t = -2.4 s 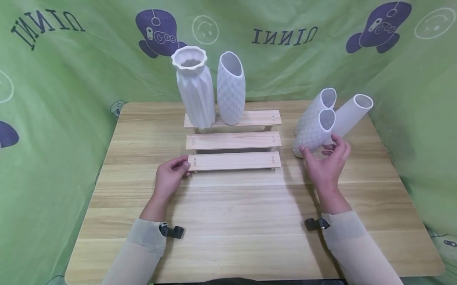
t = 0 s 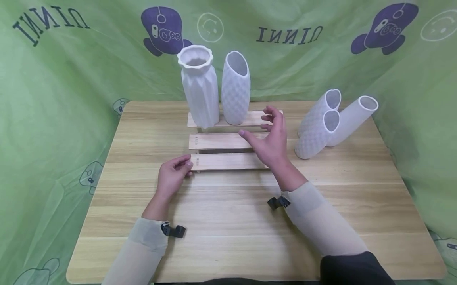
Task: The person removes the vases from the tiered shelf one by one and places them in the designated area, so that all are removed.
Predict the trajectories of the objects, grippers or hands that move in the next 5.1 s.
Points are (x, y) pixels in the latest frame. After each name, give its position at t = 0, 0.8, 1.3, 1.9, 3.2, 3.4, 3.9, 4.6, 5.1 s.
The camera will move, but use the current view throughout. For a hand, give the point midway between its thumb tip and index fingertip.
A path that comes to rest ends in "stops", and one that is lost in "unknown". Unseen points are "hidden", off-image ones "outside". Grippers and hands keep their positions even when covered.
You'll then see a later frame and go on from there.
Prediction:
white diamond-textured vase with slanted mouth: (236, 89) (236, 89) (236, 88) (237, 90) (252, 112) (254, 115) (265, 119) (277, 132) (290, 138)
right hand: (253, 118) (238, 103) (233, 102) (235, 105) (249, 127) (251, 129) (259, 134) (273, 143) (284, 150)

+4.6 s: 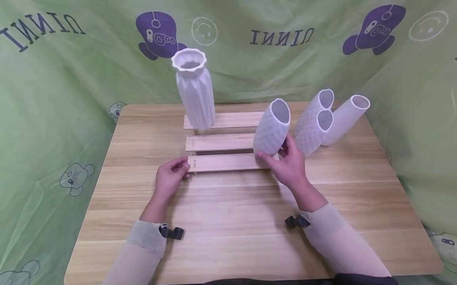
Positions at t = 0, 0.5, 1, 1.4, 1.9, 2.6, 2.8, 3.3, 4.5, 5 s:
white diamond-textured vase with slanted mouth: (271, 131) (284, 137) (299, 145) (309, 153) (323, 158) (335, 156) (336, 155) (341, 148) (341, 140) (341, 140)
right hand: (267, 143) (278, 150) (291, 157) (301, 163) (315, 166) (327, 164) (329, 163) (333, 156) (335, 148) (335, 147)

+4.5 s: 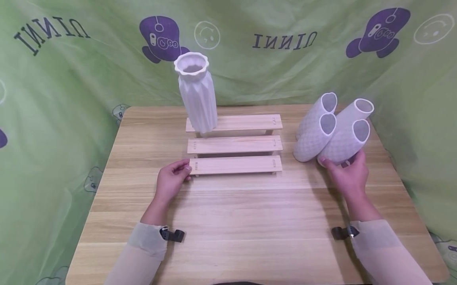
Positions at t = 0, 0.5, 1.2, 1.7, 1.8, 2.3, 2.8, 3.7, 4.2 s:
right hand: (338, 151) (338, 151) (338, 152) (339, 152) (339, 152) (340, 155) (343, 159) (337, 159) (329, 158)

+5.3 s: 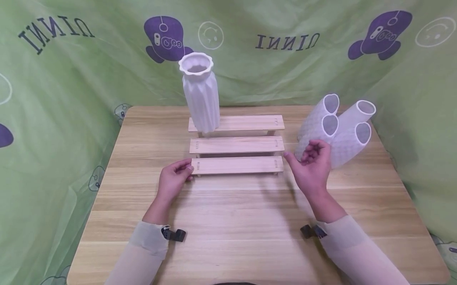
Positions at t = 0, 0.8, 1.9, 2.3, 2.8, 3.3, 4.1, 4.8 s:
white ribbed vase with scalloped rim: (201, 94) (201, 94) (201, 94) (201, 94) (201, 94) (201, 93) (211, 100) (224, 108)
right hand: (298, 148) (270, 137) (224, 120) (213, 114) (204, 108) (203, 108) (211, 115) (222, 123)

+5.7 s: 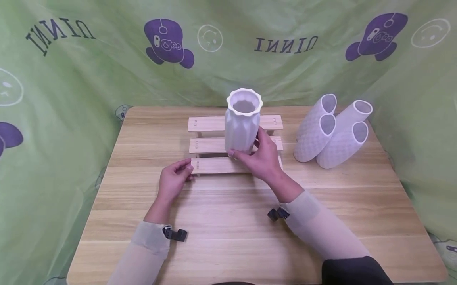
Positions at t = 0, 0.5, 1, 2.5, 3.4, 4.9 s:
white ribbed vase with scalloped rim: (242, 125) (256, 129) (271, 133) (307, 151) (329, 162) (333, 163)
right hand: (239, 139) (251, 142) (264, 145) (297, 162) (318, 170) (328, 170)

